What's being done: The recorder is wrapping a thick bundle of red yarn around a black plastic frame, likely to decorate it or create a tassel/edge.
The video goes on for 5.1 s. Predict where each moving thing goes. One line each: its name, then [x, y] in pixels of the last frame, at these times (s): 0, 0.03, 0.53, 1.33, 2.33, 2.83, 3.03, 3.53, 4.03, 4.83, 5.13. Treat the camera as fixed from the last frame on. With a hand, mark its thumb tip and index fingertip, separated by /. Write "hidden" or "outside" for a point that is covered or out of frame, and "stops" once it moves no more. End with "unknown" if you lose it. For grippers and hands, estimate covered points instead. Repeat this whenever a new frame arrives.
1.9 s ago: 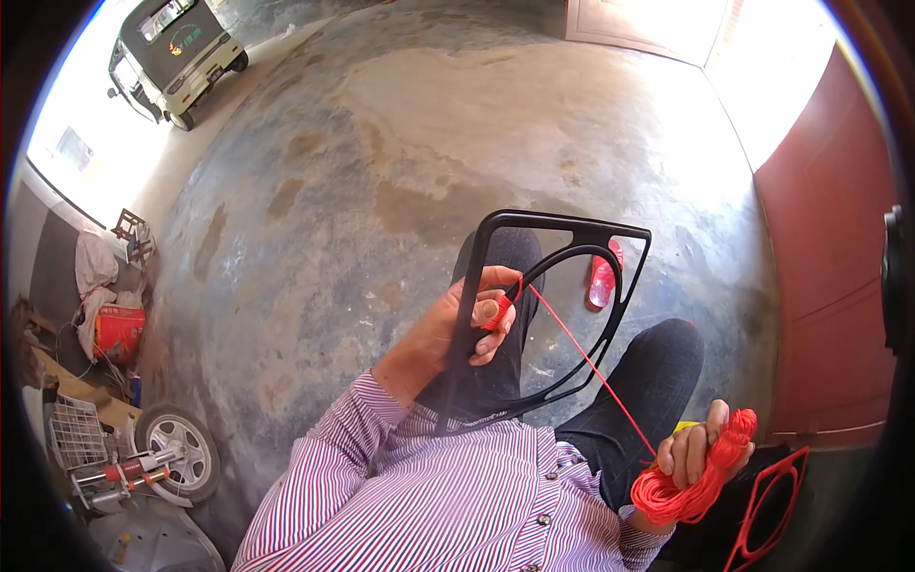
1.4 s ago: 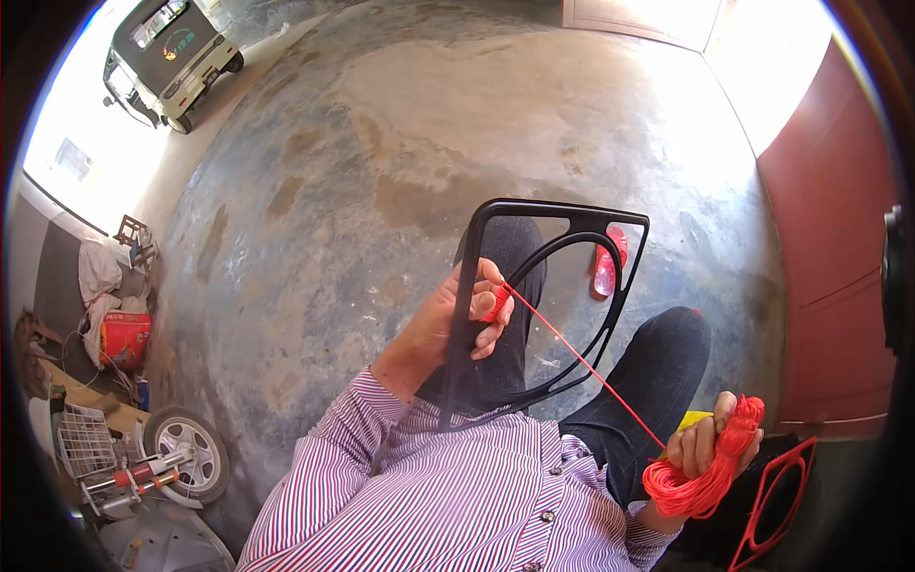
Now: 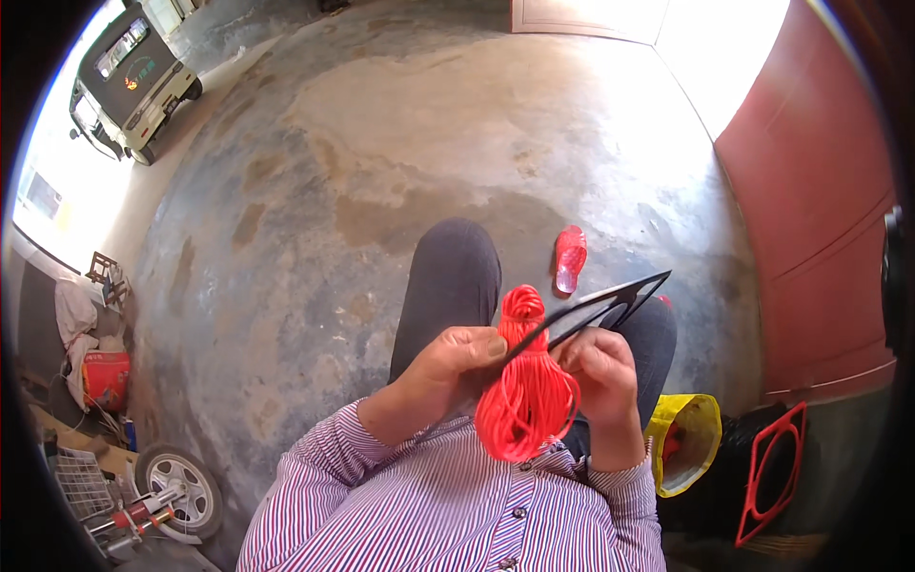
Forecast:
black plastic frame: [555, 332] [556, 341] [581, 383] [525, 333] [527, 322] [545, 326] [552, 340] [563, 339] [527, 327] [513, 318] [544, 333]
bundle of red yarn: [525, 380] [526, 387] [548, 404] [602, 369] [581, 363] [532, 364] [534, 377] [543, 345] [634, 383] [642, 369] [548, 390]
left hand: [499, 338]/[531, 345] [502, 349]/[536, 352] [521, 375]/[546, 361] [474, 323]/[501, 336] [462, 309]/[493, 310] [500, 324]/[528, 345] [503, 330]/[541, 341] [489, 323]/[539, 351] [467, 314]/[490, 319] [452, 312]/[469, 299] [470, 315]/[504, 324]
right hand: [577, 354]/[558, 340] [584, 351]/[558, 338] [589, 343]/[518, 337] [645, 331]/[602, 320] [609, 374]/[593, 309] [578, 347]/[554, 329] [596, 332]/[566, 331] [584, 305]/[530, 289] [690, 334]/[647, 336] [686, 337]/[651, 332] [576, 382]/[566, 313]

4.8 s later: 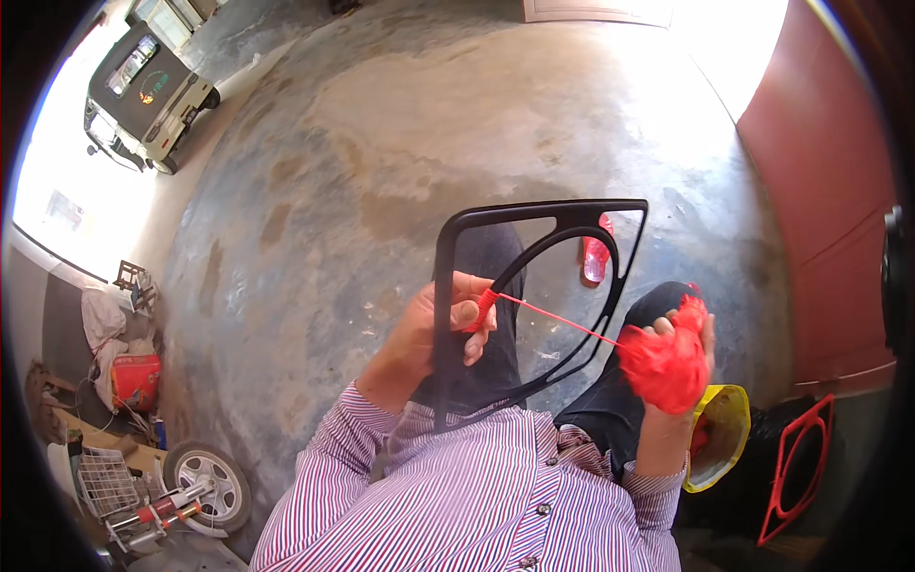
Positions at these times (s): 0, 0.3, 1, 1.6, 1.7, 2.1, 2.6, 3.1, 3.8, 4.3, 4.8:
black plastic frame: [535, 306] [566, 321] [607, 389] [591, 350] [592, 354] [555, 320] [556, 320] [559, 314] [601, 367] [606, 367] [566, 324]
bundle of red yarn: [668, 357] [570, 379] [558, 422] [583, 329] [574, 281] [632, 383] [640, 386] [579, 363] [563, 389] [584, 284] [630, 363]
left hand: [472, 301]/[490, 287] [490, 303]/[526, 312] [541, 362]/[581, 353] [515, 325]/[562, 364] [493, 316]/[559, 363] [507, 314]/[528, 300] [512, 318]/[528, 296] [497, 302]/[527, 303] [533, 340]/[580, 339] [510, 328]/[570, 362] [515, 324]/[537, 324]
right hand: [713, 324]/[676, 319] [598, 371]/[588, 300] [609, 355]/[538, 335] [625, 286]/[566, 281] [626, 276]/[591, 263] [686, 383]/[646, 350] [706, 359]/[648, 351] [604, 367]/[596, 301] [617, 325]/[540, 310] [638, 270]/[598, 255] [667, 319]/[635, 319]

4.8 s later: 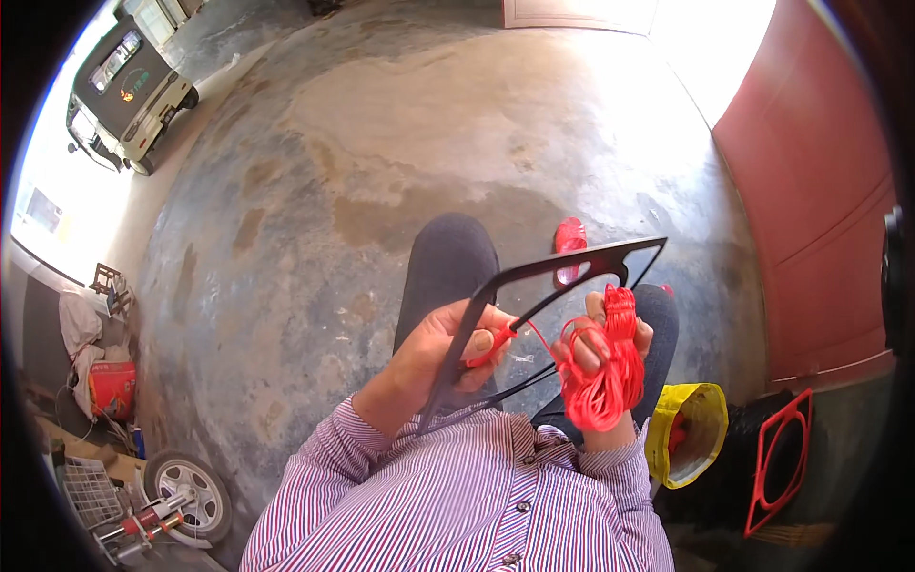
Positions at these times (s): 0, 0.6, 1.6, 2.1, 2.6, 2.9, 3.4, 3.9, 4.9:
black plastic frame: [540, 326] [520, 318] [525, 321] [524, 319] [523, 319] [523, 320] [525, 319] [525, 319] [567, 366]
bundle of red yarn: [605, 363] [588, 404] [584, 395] [582, 391] [582, 393] [583, 393] [585, 393] [546, 375] [530, 383]
left hand: [489, 327]/[511, 327] [484, 319]/[496, 301] [490, 284]/[504, 316] [483, 294]/[485, 325] [477, 288]/[492, 312] [481, 292]/[499, 311] [483, 296]/[502, 309] [480, 294]/[507, 301] [500, 326]/[545, 331]
right hand: [641, 320]/[609, 320] [642, 377]/[598, 349] [623, 341]/[578, 336] [625, 338]/[582, 333] [624, 338]/[581, 332] [625, 339]/[581, 333] [628, 335]/[586, 332] [580, 371]/[554, 300] [570, 313]/[501, 302]

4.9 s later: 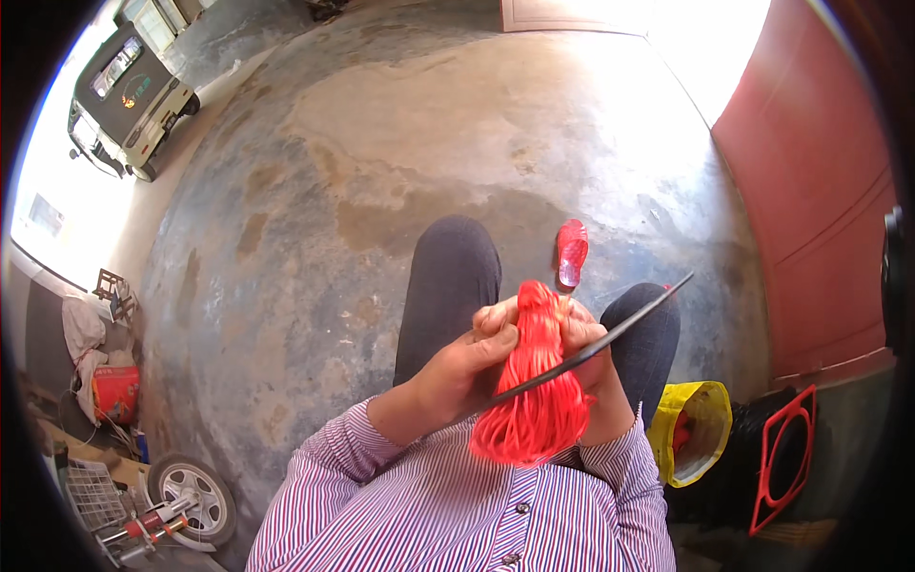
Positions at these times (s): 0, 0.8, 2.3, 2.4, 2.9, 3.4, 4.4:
black plastic frame: [569, 363] [531, 320] [531, 323] [531, 323] [535, 324] [540, 328] [530, 322]
bundle of red yarn: [533, 380] [564, 333] [559, 355] [555, 355] [541, 347] [545, 339] [596, 328]
left hand: [503, 324]/[547, 329] [486, 324]/[508, 312] [489, 327]/[512, 296] [491, 328]/[514, 300] [497, 327]/[520, 301] [506, 337]/[529, 309] [492, 314]/[508, 302]
right hand: [571, 311]/[504, 301] [624, 346]/[604, 313] [617, 306]/[584, 312] [589, 313]/[577, 311] [546, 321]/[565, 299] [543, 312]/[559, 300] [650, 299]/[633, 292]

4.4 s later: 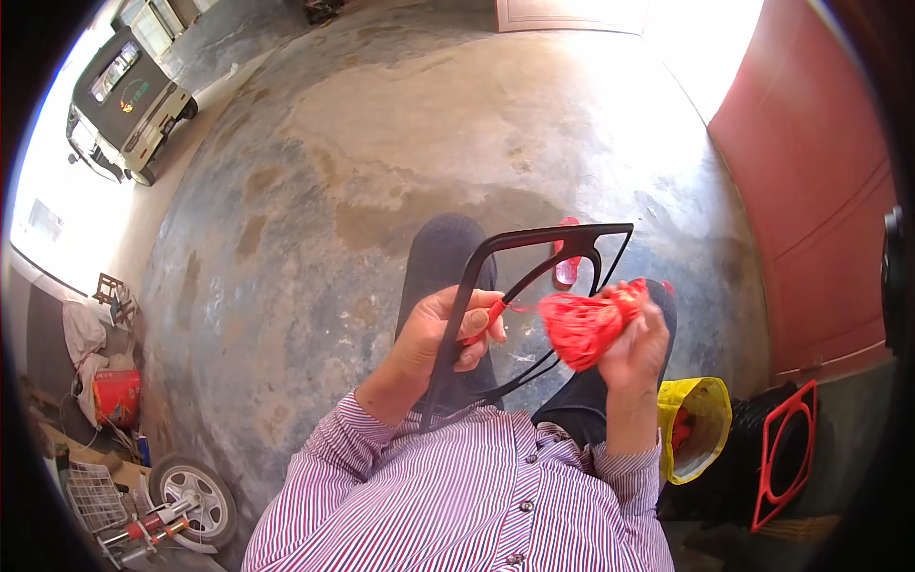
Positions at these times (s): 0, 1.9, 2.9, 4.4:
black plastic frame: [522, 317] [557, 317] [528, 322] [515, 313]
bundle of red yarn: [590, 323] [529, 362] [598, 355] [606, 373]
left hand: [483, 310]/[499, 297] [492, 318]/[535, 317] [448, 292]/[508, 315] [465, 308]/[483, 284]
right hand: [644, 293]/[626, 287] [591, 318]/[555, 299] [641, 318]/[607, 299] [652, 316]/[612, 306]

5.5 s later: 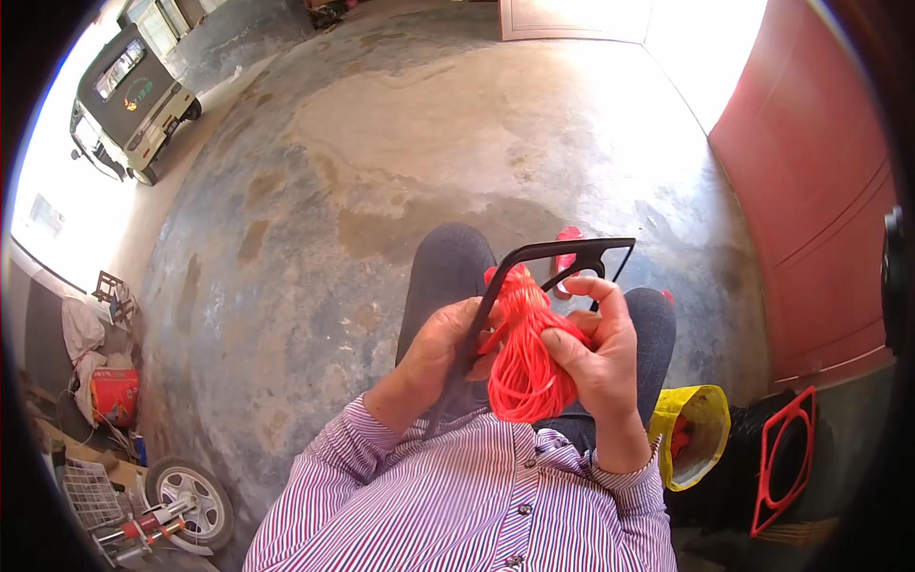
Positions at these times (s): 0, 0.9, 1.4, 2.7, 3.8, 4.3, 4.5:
black plastic frame: [529, 317] [553, 347] [530, 325] [514, 317] [573, 361] [537, 332] [535, 331]
bundle of red yarn: [530, 347] [538, 363] [589, 354] [598, 361] [559, 364] [590, 354] [592, 361]
left hand: [476, 298]/[512, 312] [501, 329]/[545, 326] [449, 292]/[511, 315] [479, 309]/[493, 297] [507, 322]/[551, 341] [508, 331]/[522, 322] [509, 330]/[521, 313]
right hand: [543, 335]/[565, 287] [560, 300]/[504, 292] [624, 320]/[584, 304] [638, 319]/[609, 304] [586, 308]/[541, 300] [645, 336]/[613, 307] [657, 340]/[617, 323]

